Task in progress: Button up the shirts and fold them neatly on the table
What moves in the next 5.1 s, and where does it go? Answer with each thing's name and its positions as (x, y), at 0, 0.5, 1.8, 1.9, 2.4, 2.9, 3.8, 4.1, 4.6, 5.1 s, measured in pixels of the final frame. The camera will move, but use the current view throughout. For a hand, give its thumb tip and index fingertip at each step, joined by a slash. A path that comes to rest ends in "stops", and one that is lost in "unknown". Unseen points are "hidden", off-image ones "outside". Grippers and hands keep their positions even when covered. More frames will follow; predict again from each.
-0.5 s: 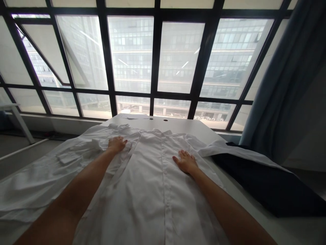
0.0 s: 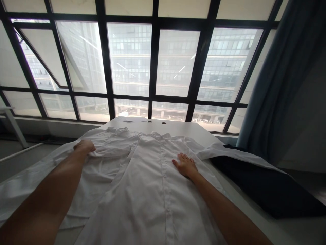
white button-up shirt: (160, 182) (161, 184) (167, 180) (165, 179) (164, 174) (166, 172) (165, 172) (164, 169) (163, 172) (166, 185)
right hand: (173, 160)/(178, 154) (176, 156)/(174, 158) (186, 234)/(187, 225) (187, 219)/(188, 219) (203, 207)/(201, 201) (194, 197)/(192, 193) (169, 198)/(164, 177) (151, 167)/(151, 156) (157, 186)/(155, 167) (163, 194)/(157, 175)

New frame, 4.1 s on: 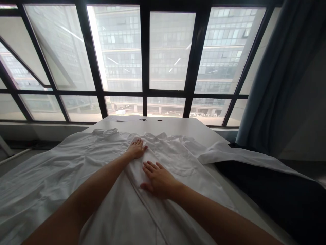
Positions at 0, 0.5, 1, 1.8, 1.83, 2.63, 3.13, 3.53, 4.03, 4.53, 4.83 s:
white button-up shirt: (159, 180) (158, 186) (161, 207) (159, 219) (159, 218) (162, 201) (156, 210) (154, 221) (151, 235) (154, 224) (154, 223)
left hand: (146, 147)/(144, 142) (143, 146)/(142, 142) (157, 177)/(157, 166) (152, 193)/(149, 176) (161, 200)/(156, 179) (136, 182)/(135, 170) (128, 169)/(135, 170) (112, 209)/(125, 185) outside outside/(112, 235) outside/(115, 215)
right hand: (139, 186)/(141, 168) (146, 220)/(145, 184) (154, 234)/(148, 198) outside/(174, 215) outside/(172, 210) unknown

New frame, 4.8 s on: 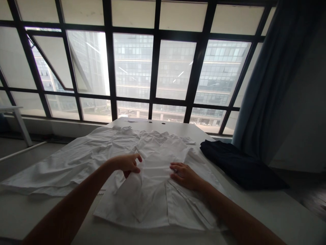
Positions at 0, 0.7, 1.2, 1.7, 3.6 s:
white button-up shirt: (163, 169) (161, 163) (160, 159) (162, 160) (165, 163)
left hand: (139, 176)/(142, 165) (168, 178)/(170, 166) (157, 145)/(156, 140) (150, 136)/(147, 134) (139, 161)/(136, 155)
right hand: (171, 176)/(169, 168) (172, 151)/(173, 146) (170, 141)/(174, 136) (173, 139)/(177, 137) (192, 161)/(197, 157)

